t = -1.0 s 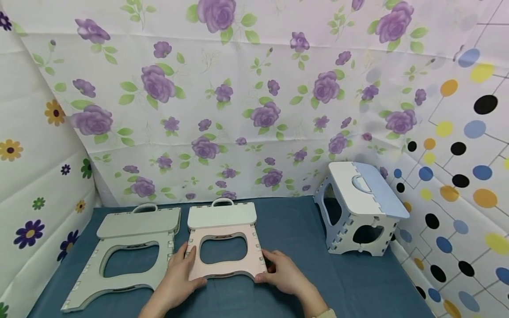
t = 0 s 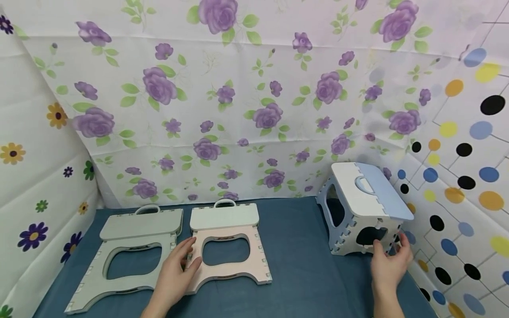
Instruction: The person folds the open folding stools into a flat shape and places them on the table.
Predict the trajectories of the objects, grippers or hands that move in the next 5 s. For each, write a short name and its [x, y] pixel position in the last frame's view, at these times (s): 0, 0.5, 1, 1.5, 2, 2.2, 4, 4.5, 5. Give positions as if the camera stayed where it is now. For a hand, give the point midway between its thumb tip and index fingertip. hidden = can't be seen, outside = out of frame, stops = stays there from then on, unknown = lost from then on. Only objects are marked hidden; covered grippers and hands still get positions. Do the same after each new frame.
blue and white folding stool: [363, 210] [364, 211] [364, 211] [361, 213] [350, 219] [342, 220] [327, 237] stops
left hand: [198, 244] [196, 243] [197, 243] [198, 245] [199, 245] [200, 245] [281, 241] [283, 235] [283, 236]
right hand: [384, 234] [383, 232] [381, 233] [379, 235] [372, 233] [366, 232] unknown

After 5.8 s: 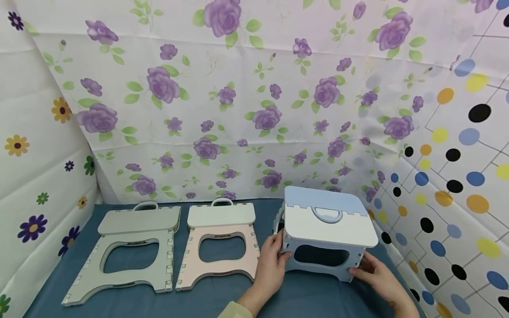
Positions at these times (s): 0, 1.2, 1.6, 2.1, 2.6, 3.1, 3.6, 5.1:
left hand: [284, 236] [281, 249] stops

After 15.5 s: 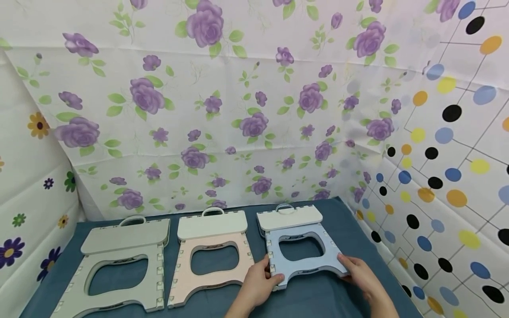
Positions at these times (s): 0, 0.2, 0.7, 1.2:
left hand: [273, 260] [273, 259] [276, 266] [275, 271]

